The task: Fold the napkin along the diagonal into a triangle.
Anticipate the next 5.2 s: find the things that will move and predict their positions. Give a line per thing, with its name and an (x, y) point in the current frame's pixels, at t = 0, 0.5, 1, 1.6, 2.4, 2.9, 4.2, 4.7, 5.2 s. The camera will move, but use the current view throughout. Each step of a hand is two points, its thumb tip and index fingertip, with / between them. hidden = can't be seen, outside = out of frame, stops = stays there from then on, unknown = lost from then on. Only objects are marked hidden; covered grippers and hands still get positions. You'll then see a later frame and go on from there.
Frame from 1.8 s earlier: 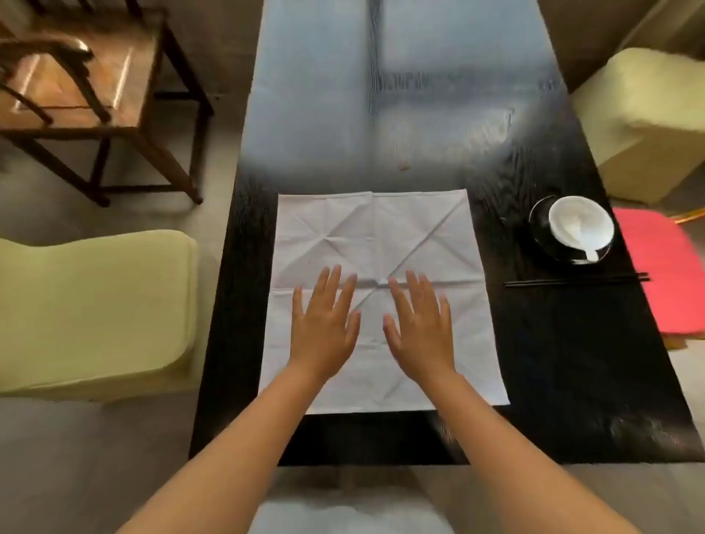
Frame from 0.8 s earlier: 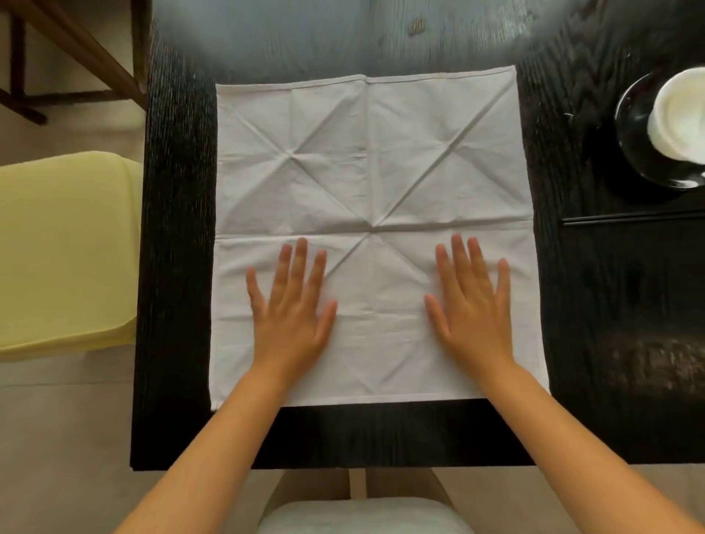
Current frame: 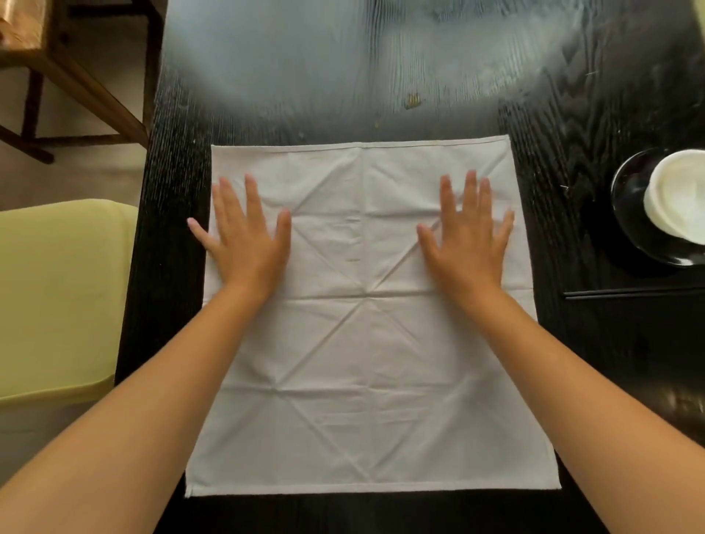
white cloth napkin: (367, 299) (367, 299) (367, 299) (367, 299) (363, 295) (328, 270) (334, 279) (358, 374) (351, 380)
left hand: (286, 210)/(248, 175) (290, 193)/(277, 148) (302, 211)/(283, 167) (467, 414)/(460, 356) (439, 400)/(442, 410) (260, 265)/(265, 263) (230, 209)/(233, 206) (287, 277)/(290, 271) (368, 315)/(369, 274)
right hand: (422, 224)/(448, 177) (406, 196)/(402, 153) (440, 216)/(449, 164) (524, 495)/(487, 413) (507, 366)/(499, 363) (351, 186)/(347, 186) (337, 172)/(333, 176) (406, 280)/(403, 284) (371, 361)/(382, 314)

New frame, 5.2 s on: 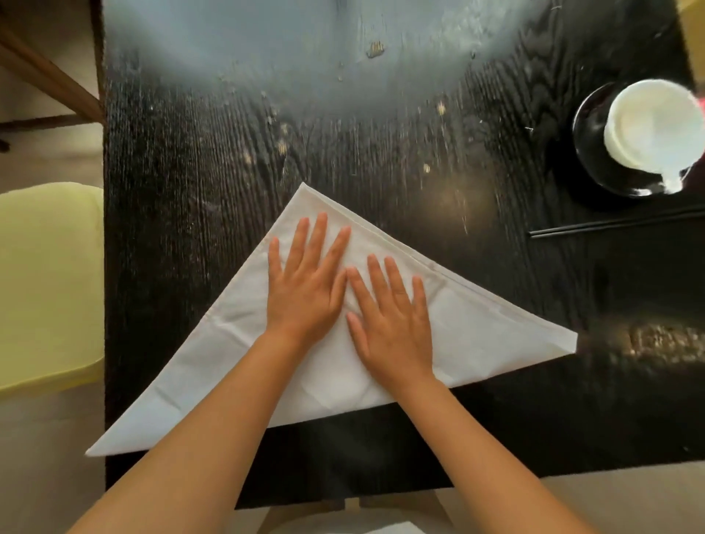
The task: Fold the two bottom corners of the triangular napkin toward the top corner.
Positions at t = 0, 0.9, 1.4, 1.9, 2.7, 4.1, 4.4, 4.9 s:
white cloth napkin: (336, 336) (347, 327) (351, 328) (350, 324) (350, 331) (336, 309) (338, 312) (329, 332)
left hand: (343, 269)/(342, 231) (342, 268)/(339, 224) (351, 273)/(340, 225) (353, 274)/(341, 226) (351, 273)/(341, 224) (225, 391)/(190, 356) (191, 413)/(149, 378) (367, 371)/(343, 320)
right hand: (350, 313)/(358, 268) (562, 344)/(561, 357) (430, 359)/(442, 308) (511, 364)/(545, 320) (581, 358)/(584, 355) (309, 344)/(304, 297) (310, 344)/(306, 295) (404, 407)/(374, 350)

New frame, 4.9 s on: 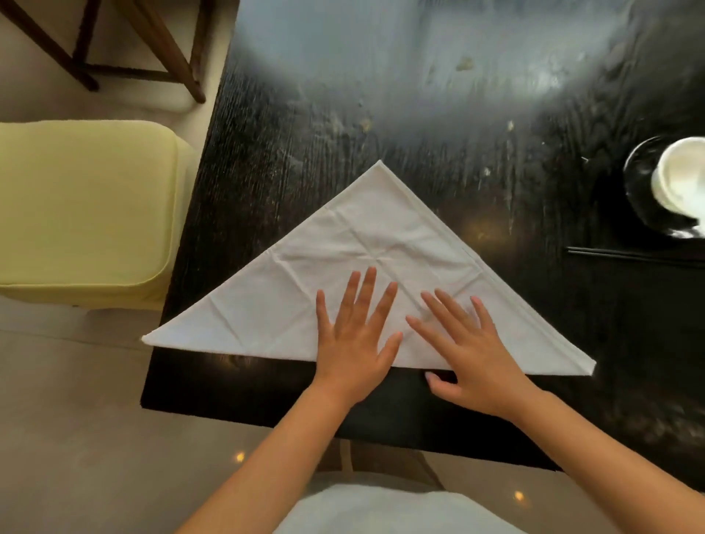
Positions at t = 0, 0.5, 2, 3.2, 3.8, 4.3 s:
white cloth napkin: (372, 286) (371, 289) (348, 270) (345, 277) (345, 276) (338, 276)
left hand: (398, 328)/(387, 279) (442, 381)/(443, 321) (387, 338)/(382, 313) (396, 397)/(396, 346) (394, 398)/(396, 345) (363, 400)/(363, 353)
right hand: (421, 371)/(407, 313) (489, 371)/(475, 345) (394, 183)/(384, 174) (363, 204)/(373, 160) (393, 287)/(383, 245) (363, 287)/(356, 241)

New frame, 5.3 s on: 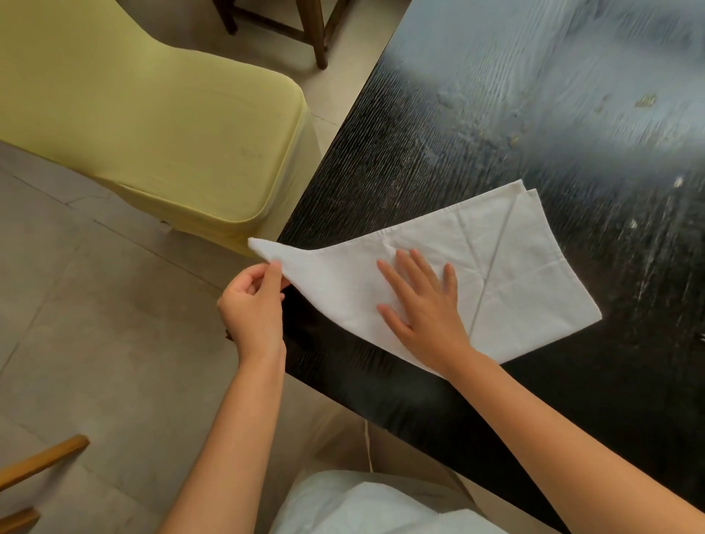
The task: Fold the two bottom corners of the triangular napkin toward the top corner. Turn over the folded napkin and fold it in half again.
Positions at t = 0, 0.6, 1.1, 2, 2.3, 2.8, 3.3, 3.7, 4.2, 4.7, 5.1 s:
white cloth napkin: (452, 281) (472, 274) (478, 276) (482, 283) (476, 280) (477, 280) (483, 280) (484, 286) (490, 281) outside (530, 244)
left hand: (277, 262)/(282, 262) (426, 217)/(449, 207) (438, 270)/(437, 229) (474, 307)/(476, 258) (455, 401)/(457, 343) (441, 251)/(426, 205) (430, 234)/(416, 196) (460, 207)/(458, 197) (462, 212)/(463, 211) outside (442, 272)/(472, 248)
right hand: (381, 299)/(381, 257) (467, 219)/(463, 219) (507, 210)/(503, 213) (485, 214)/(491, 176) (486, 213)/(493, 174) (486, 213)/(493, 174) (516, 206)/(544, 168) (544, 235)/(550, 236) (545, 234)/(545, 236) outside (555, 327)/(559, 284)

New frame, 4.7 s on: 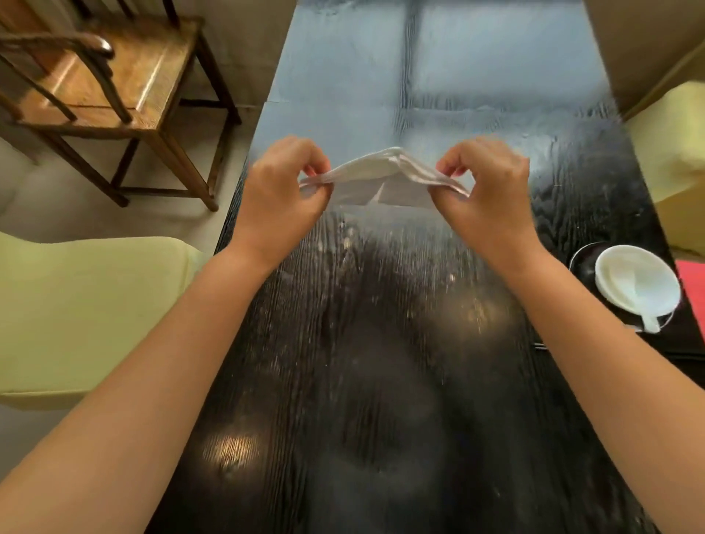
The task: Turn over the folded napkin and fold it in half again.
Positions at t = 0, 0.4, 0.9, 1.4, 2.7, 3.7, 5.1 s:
white cloth napkin: (386, 179) (378, 323) (380, 322) (386, 375) (384, 372) (382, 343) (383, 343)
left hand: (326, 177)/(322, 174) (320, 373)/(336, 343) (384, 346)/(371, 298) (389, 406)/(377, 346) (341, 419)/(351, 415) (346, 325)/(346, 319) (333, 377)/(332, 338)
right hand: (435, 178)/(438, 178) (421, 387)/(411, 347) (396, 334)/(398, 296) (405, 394)/(409, 349) (421, 422)/(413, 419) (416, 323)/(420, 324) (435, 360)/(437, 323)

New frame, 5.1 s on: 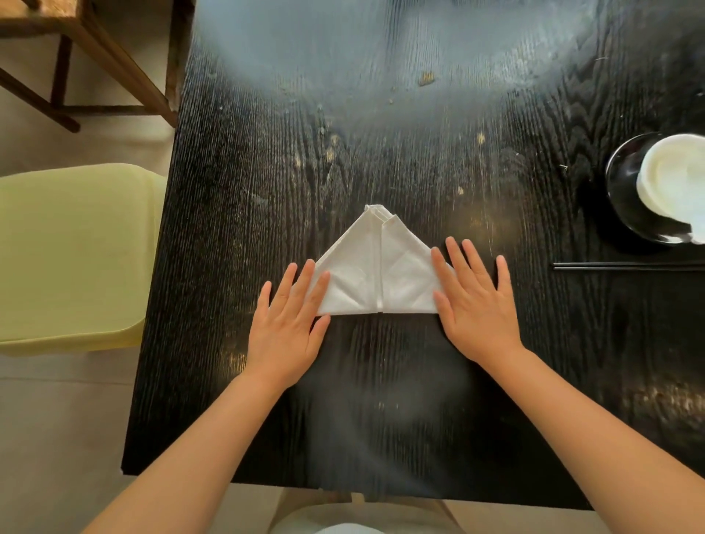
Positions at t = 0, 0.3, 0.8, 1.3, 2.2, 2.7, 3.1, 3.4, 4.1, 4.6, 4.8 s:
white cloth napkin: (379, 273) (380, 277) (383, 283) (384, 283) (336, 291) (342, 299) (346, 291) (346, 292) (331, 319) stops
left hand: (324, 313)/(321, 270) (333, 318)/(322, 273) (413, 263)/(401, 218) (413, 257)/(394, 210) (275, 302)/(288, 286) (270, 287)/(276, 276) (339, 288)/(306, 257) (341, 287)/(307, 258) (360, 293)/(321, 251) (356, 314)/(343, 267) (346, 316)/(343, 271)
right hand: (438, 288)/(441, 247) (439, 292)/(445, 253) (463, 304)/(484, 297) (470, 289)/(463, 288) (357, 241)/(337, 244) (376, 256)/(369, 249) (354, 273)/(355, 239) (351, 271)/(349, 234) (363, 400)/(368, 356) (361, 406)/(366, 355) (359, 411)/(366, 355)

